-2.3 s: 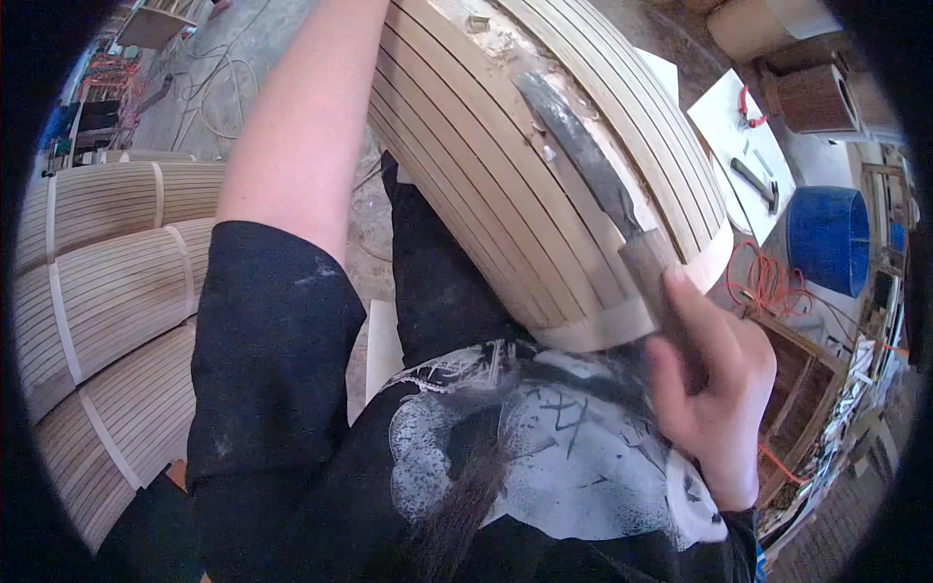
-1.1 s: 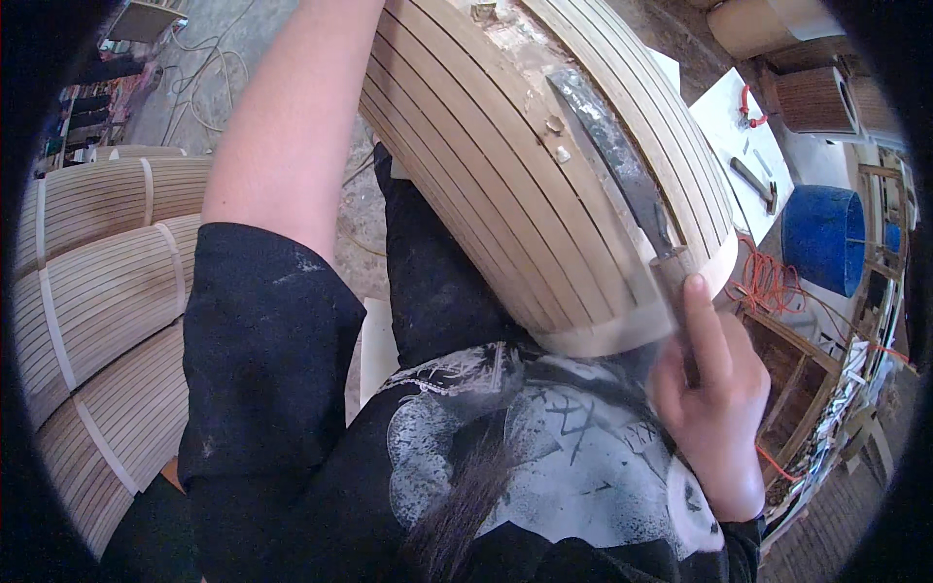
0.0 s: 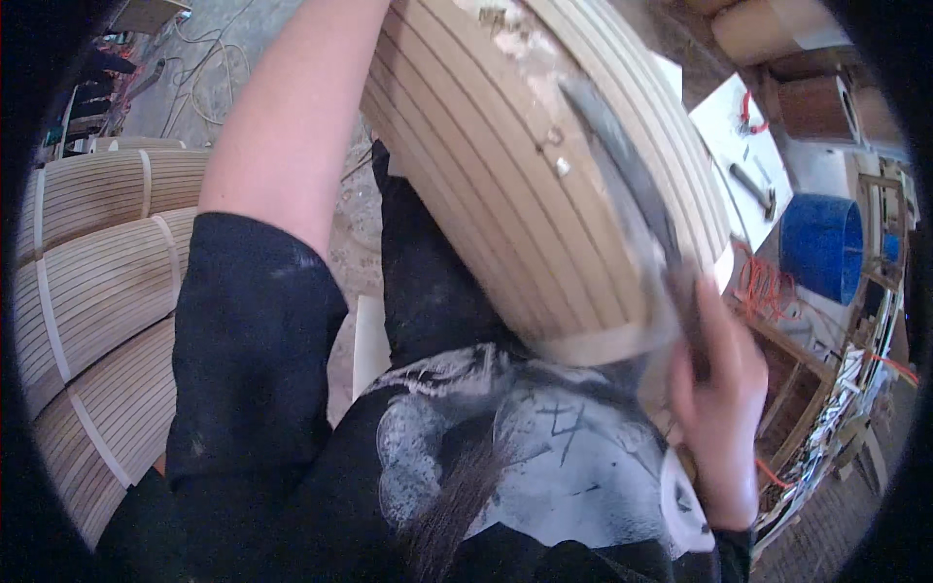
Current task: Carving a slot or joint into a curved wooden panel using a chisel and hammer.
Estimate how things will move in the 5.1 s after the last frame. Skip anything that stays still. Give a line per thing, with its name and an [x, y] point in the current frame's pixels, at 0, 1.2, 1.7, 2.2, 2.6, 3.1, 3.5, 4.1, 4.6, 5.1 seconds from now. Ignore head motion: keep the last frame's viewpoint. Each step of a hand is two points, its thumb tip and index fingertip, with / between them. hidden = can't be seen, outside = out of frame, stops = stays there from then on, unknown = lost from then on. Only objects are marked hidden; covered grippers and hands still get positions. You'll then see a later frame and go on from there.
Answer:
wooden-handled chisel: [663, 233] [655, 178] [668, 205] [672, 228] [667, 210] [651, 163] [656, 209] [661, 240] [644, 213] [640, 211]
right hand: [684, 338]/[702, 266] [699, 310]/[701, 229] [683, 317]/[702, 237] [687, 333]/[706, 248] [684, 307]/[707, 223] [670, 259]/[683, 178] [684, 320]/[691, 237] [681, 337]/[689, 261] [669, 313]/[678, 229] [670, 317]/[684, 259]

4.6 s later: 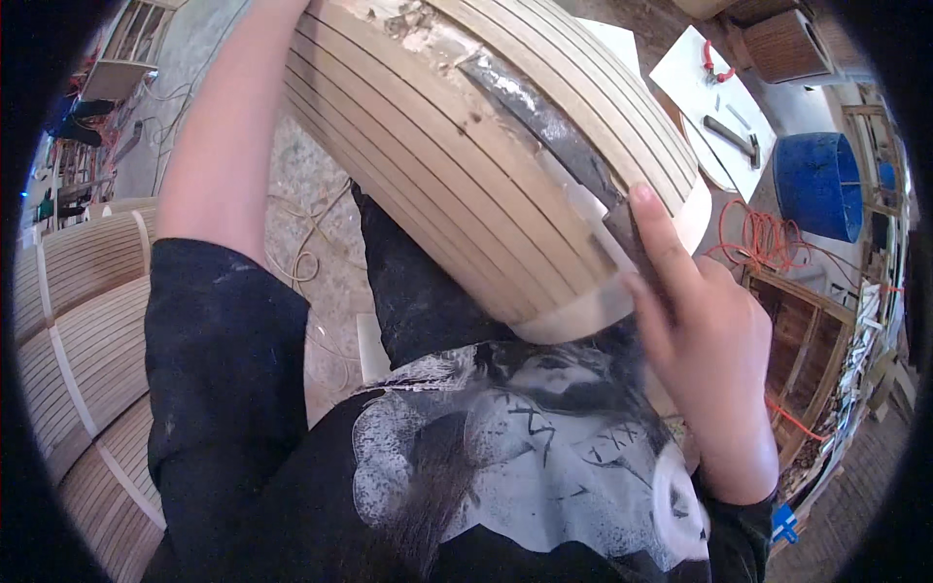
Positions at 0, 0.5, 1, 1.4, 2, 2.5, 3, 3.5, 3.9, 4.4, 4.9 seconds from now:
wooden-handled chisel: [604, 187] [601, 186] [630, 233] [623, 206] [631, 212] [598, 163] [602, 160] [590, 172] [570, 213] [596, 218] [609, 355]
left hand: outside outside outside outside outside outside outside outside outside [620, 326]/[670, 278] [630, 331]/[687, 351]
right hand: [650, 288]/[641, 197] [653, 292]/[654, 228] [662, 335]/[670, 273] [664, 326]/[673, 262] [671, 343]/[686, 276] [657, 281]/[667, 214] [650, 285]/[658, 204] [647, 305]/[654, 220] [637, 337]/[658, 262] [644, 354]/[695, 313] [785, 398]/[791, 360]

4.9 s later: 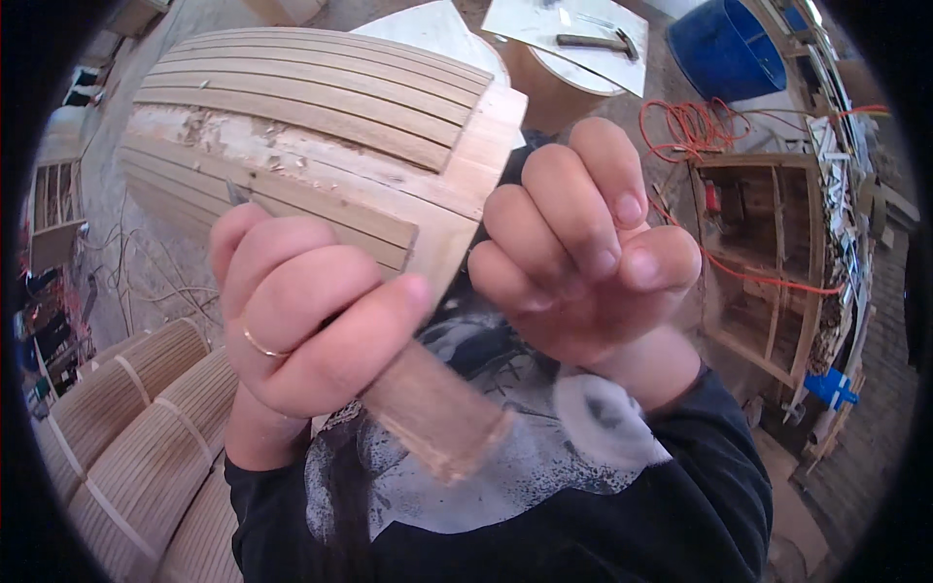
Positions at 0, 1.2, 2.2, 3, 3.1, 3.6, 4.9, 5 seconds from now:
wooden-handled chisel: [343, 328] [359, 378] [365, 376] [241, 302] [264, 310] [352, 296] [363, 316] [365, 304]
left hand: [403, 291]/[408, 288] [490, 303]/[487, 309] [540, 278]/[562, 290] [276, 283]/[241, 201] [300, 314]/[319, 239] [403, 380]/[442, 297] [406, 410]/[430, 345] [408, 397]/[425, 340]
right hand: [647, 273]/[640, 217] [584, 321]/[553, 253] [558, 283]/[529, 246] [481, 269]/[447, 279] [465, 297]/[420, 300] [510, 321]/[460, 286] [465, 361]/[409, 337] [463, 354]/[403, 318]

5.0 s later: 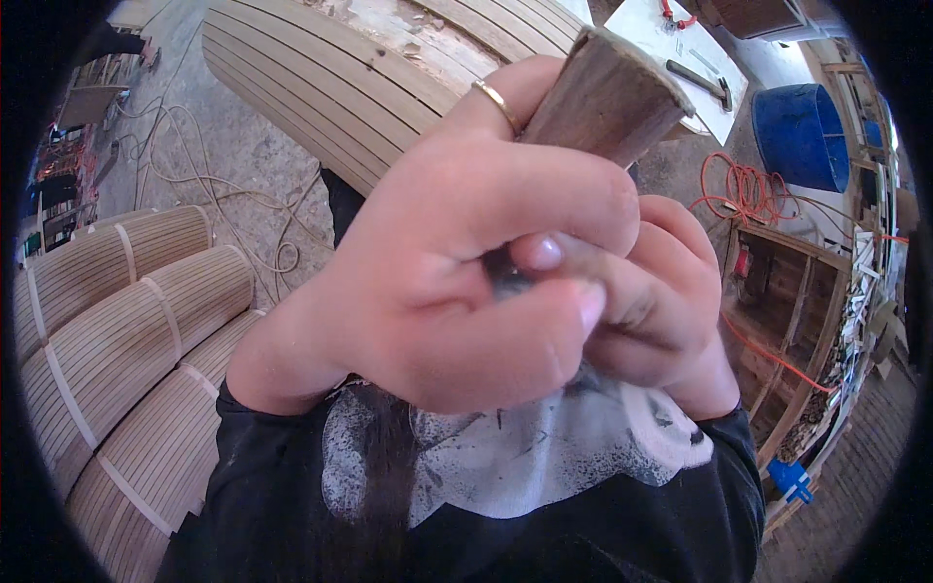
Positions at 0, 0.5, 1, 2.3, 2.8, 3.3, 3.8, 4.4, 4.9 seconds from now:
wooden-handled chisel: [532, 219] [485, 163] [463, 140] [598, 183] [575, 191] [536, 209] [406, 159] [419, 208] [417, 218]
left hand: [561, 337]/[574, 282] [554, 256]/[502, 265] [538, 227]/[468, 240] [623, 303]/[551, 300] [600, 289]/[528, 289] [559, 304]/[507, 304] [468, 289]/[451, 275] [522, 396]/[515, 262] [503, 310]/[508, 274]
right hand: [557, 316]/[532, 254] [544, 302]/[516, 282] [547, 272]/[531, 259] [571, 316]/[566, 304] [556, 316]/[554, 305] [545, 326]/[546, 317] [497, 304]/[479, 296] [514, 312]/[451, 277] [515, 309]/[506, 308]

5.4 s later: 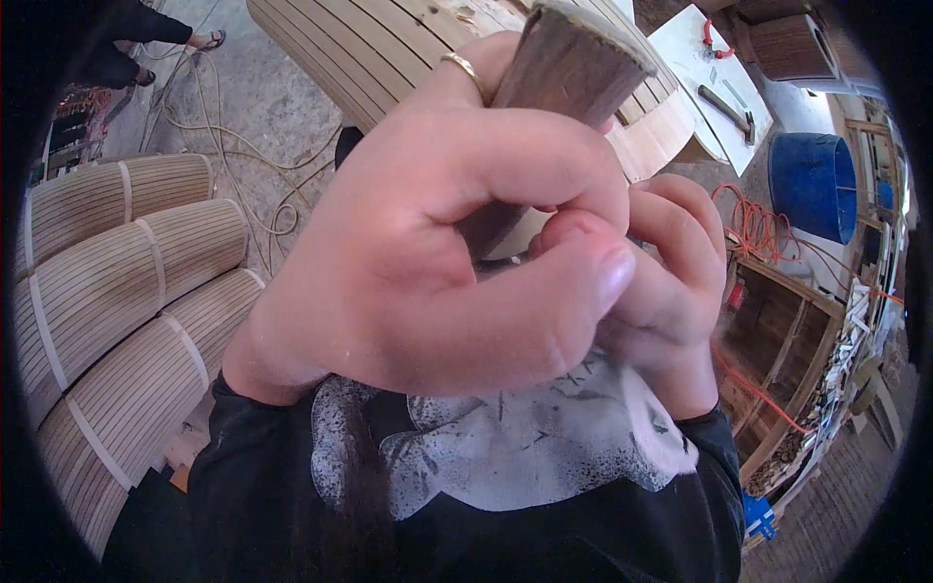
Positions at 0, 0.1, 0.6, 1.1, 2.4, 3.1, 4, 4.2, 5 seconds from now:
wooden-handled chisel: [525, 168] [526, 170] [517, 178] [519, 159] [511, 139] [473, 273] [627, 134] [620, 143] [585, 98]
left hand: [616, 291]/[577, 245] [599, 314]/[572, 245] [565, 309]/[568, 229] [509, 290]/[554, 230] [492, 292]/[539, 243] [546, 354]/[512, 339] unknown
right hand: [545, 280]/[556, 239] [548, 287]/[550, 239] [542, 271]/[529, 244] [553, 259]/[524, 232] [546, 269]/[521, 233] [658, 355]/[665, 222] [745, 268]/[746, 232] [679, 275]/[712, 229] [651, 248]/[662, 199]

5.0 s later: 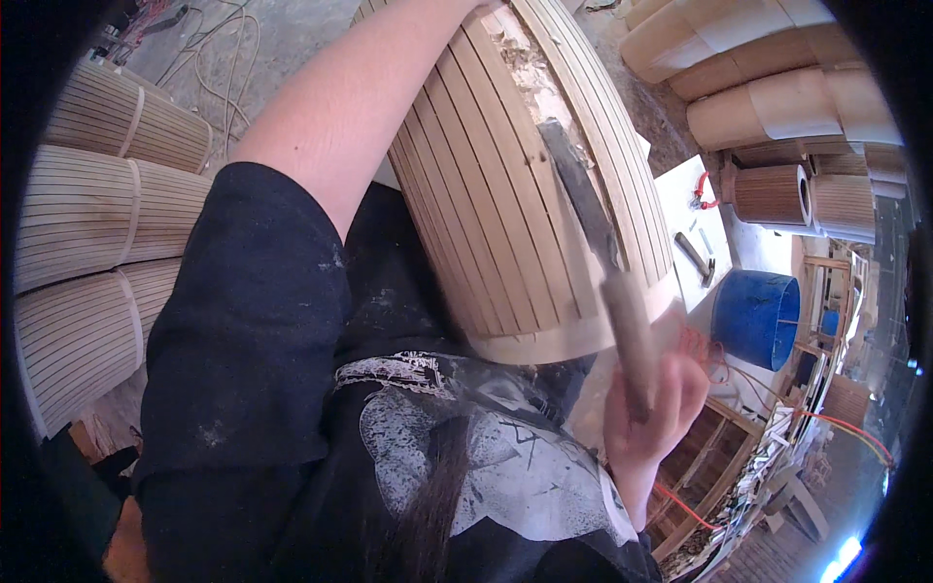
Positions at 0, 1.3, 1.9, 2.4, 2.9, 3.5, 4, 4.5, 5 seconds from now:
wooden-handled chisel: [608, 262] [600, 253] [578, 247] [592, 250] [587, 242] [573, 194] [604, 258] [590, 241] [599, 241]
right hand: [618, 379]/[642, 353] [619, 369]/[641, 298] [594, 338]/[611, 282] [609, 355]/[624, 297] [611, 355]/[625, 297] [595, 300]/[605, 239] [619, 354]/[633, 290] [612, 342]/[629, 279] [618, 340]/[634, 276]

